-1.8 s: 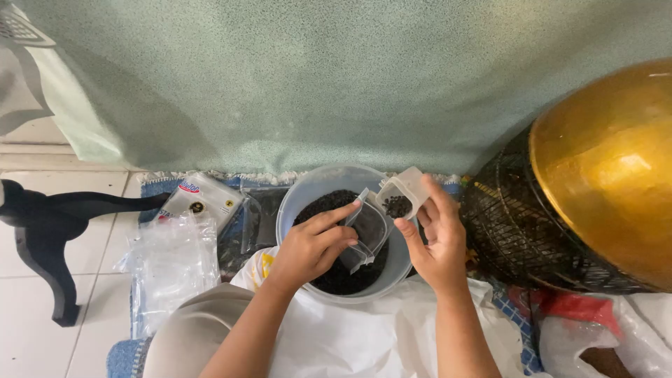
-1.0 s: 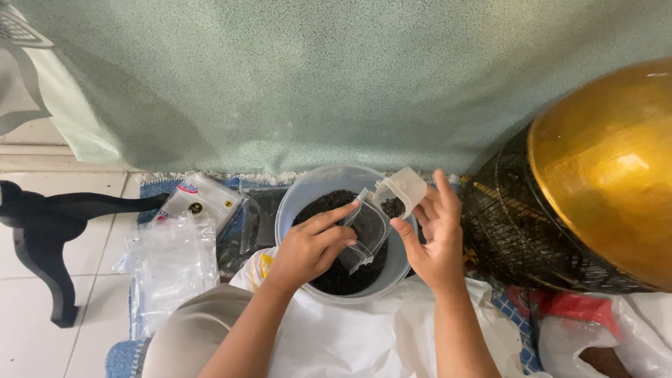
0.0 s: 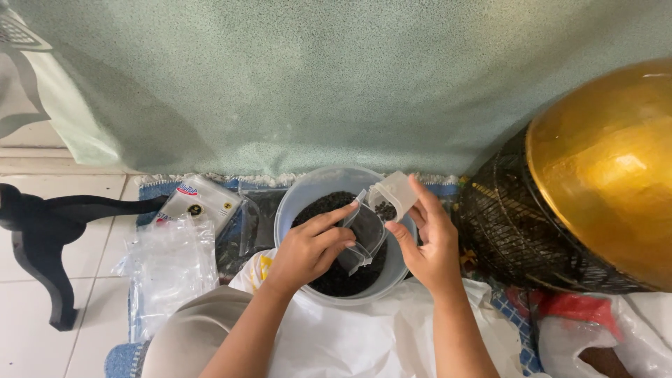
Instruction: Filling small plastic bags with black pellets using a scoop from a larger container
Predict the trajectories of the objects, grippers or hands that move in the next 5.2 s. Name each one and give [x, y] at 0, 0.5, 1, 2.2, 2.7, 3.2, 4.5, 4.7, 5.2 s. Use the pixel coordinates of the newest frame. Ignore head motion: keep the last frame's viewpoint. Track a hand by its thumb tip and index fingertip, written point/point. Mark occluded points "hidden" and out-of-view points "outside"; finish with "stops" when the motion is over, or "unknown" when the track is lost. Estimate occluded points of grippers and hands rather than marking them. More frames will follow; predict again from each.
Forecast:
small translucent square scoop: [394, 196] [395, 196] [397, 195] [394, 196] [395, 195] [413, 186] [381, 236] [368, 266] [327, 258]
small clear zip bag: [362, 231] [362, 231] [363, 231] [362, 231] [362, 231] [332, 212] [344, 223] [339, 210] [354, 207]
left hand: [355, 238]/[353, 239] [353, 238]/[352, 239] [355, 238]/[352, 239] [355, 238]/[352, 239] [360, 251]/[353, 241] [328, 217]/[315, 219] [338, 242]/[325, 242] [342, 222]/[326, 234] [347, 226]/[337, 229]
right hand: [388, 221]/[411, 178] [390, 221]/[414, 178] [393, 219]/[417, 178] [391, 220]/[402, 186] [392, 220]/[405, 187] [405, 207]/[428, 173] [380, 252]/[375, 220] [369, 279]/[360, 253] [319, 264]/[319, 236]

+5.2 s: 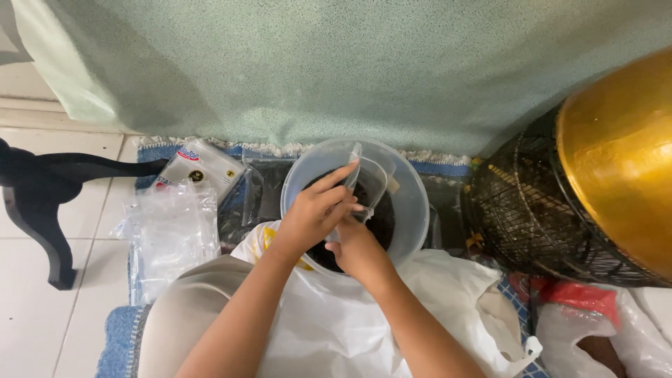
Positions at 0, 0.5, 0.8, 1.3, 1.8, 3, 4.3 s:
small translucent square scoop: [334, 235] [333, 239] [333, 241] [332, 245] [331, 249] [435, 171] [417, 170]
small clear zip bag: [369, 184] [377, 194] [372, 192] [367, 188] [367, 186] [372, 202] [369, 202]
left hand: [360, 204]/[349, 206] [367, 208]/[356, 212] [362, 210]/[353, 210] [353, 207]/[349, 205] [348, 196]/[347, 196] [362, 213]/[359, 209] [363, 214]/[362, 210]
right hand: [326, 241]/[327, 212] [317, 234]/[334, 217] [312, 251]/[321, 238] [334, 251]/[326, 227] [334, 258]/[324, 228] [441, 193]/[464, 154] [414, 195]/[438, 156]

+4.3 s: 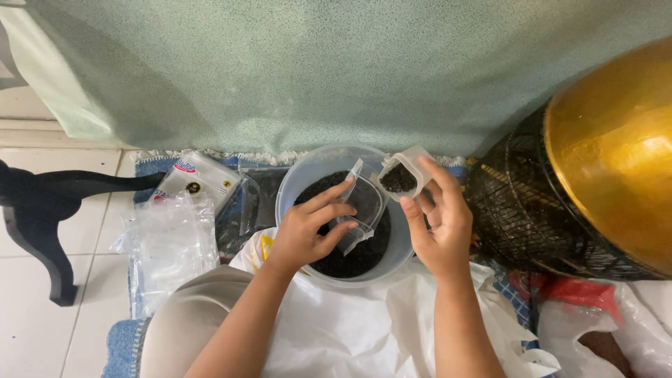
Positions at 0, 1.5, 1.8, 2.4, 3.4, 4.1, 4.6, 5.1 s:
right hand: [403, 199]/[425, 160] [402, 200]/[423, 160] [401, 199]/[433, 159] [403, 198]/[432, 156] [396, 201]/[438, 156] [397, 200]/[423, 157] [395, 199]/[420, 158] [396, 200]/[412, 163]

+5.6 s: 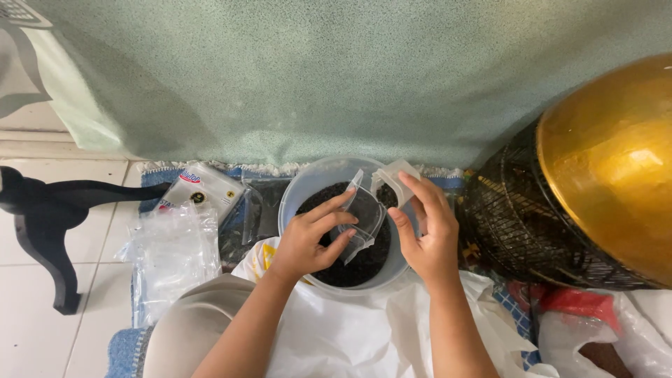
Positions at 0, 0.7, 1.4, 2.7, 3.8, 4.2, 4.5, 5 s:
right hand: [393, 208]/[405, 175] [392, 208]/[405, 174] [393, 209]/[405, 177] [394, 208]/[406, 176] [398, 208]/[422, 171] [395, 209]/[417, 174] [395, 209]/[424, 170] [394, 212]/[430, 171]

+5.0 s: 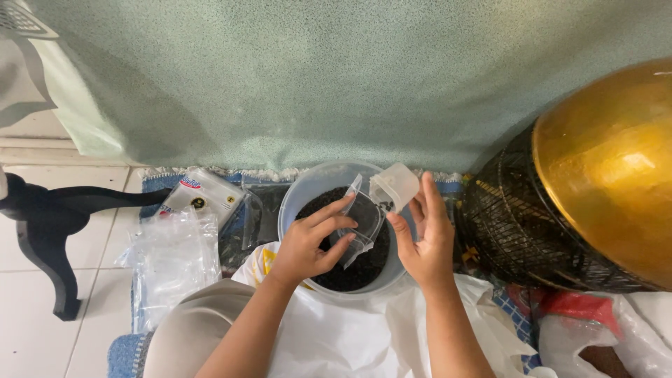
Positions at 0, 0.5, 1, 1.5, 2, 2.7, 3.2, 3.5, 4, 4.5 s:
small translucent square scoop: [395, 187] [401, 186] [367, 232] [353, 260] [346, 254] [373, 212] [378, 216] [385, 211] [459, 172] [479, 169]
small clear zip bag: [360, 220] [357, 220] [331, 199] [328, 202] [332, 195] [333, 191] [337, 194] [344, 193] [338, 198] [351, 191]
left hand: [353, 233]/[356, 228] [350, 231]/[351, 216] [307, 201]/[306, 209] [324, 209]/[317, 196] [336, 216]/[309, 173] [331, 212]/[320, 188] [328, 207]/[323, 190] [332, 205]/[327, 191] [329, 208]/[326, 198] [342, 198]/[338, 189]
right hand: [392, 215]/[426, 175] [404, 205]/[417, 174] [370, 240]/[360, 222] [354, 271]/[345, 250] [350, 253]/[339, 230] [371, 216]/[378, 191] [379, 219]/[386, 197] [387, 217]/[395, 194] [473, 181]/[475, 168] [496, 180]/[499, 145]

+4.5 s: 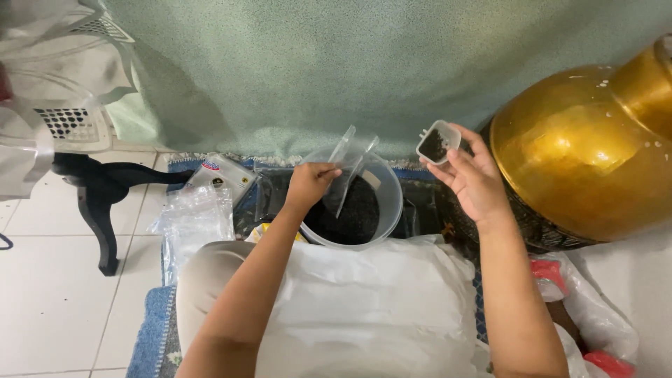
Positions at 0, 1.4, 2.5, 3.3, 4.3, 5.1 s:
small translucent square scoop: [439, 143] [394, 154] [386, 163] stops
small clear zip bag: [348, 168] [355, 194] stops
left hand: [340, 173]/[337, 167] [342, 206]/[340, 199] stops
right hand: [449, 150]/[453, 126] [392, 170]/[402, 140] [386, 179]/[395, 153] stops

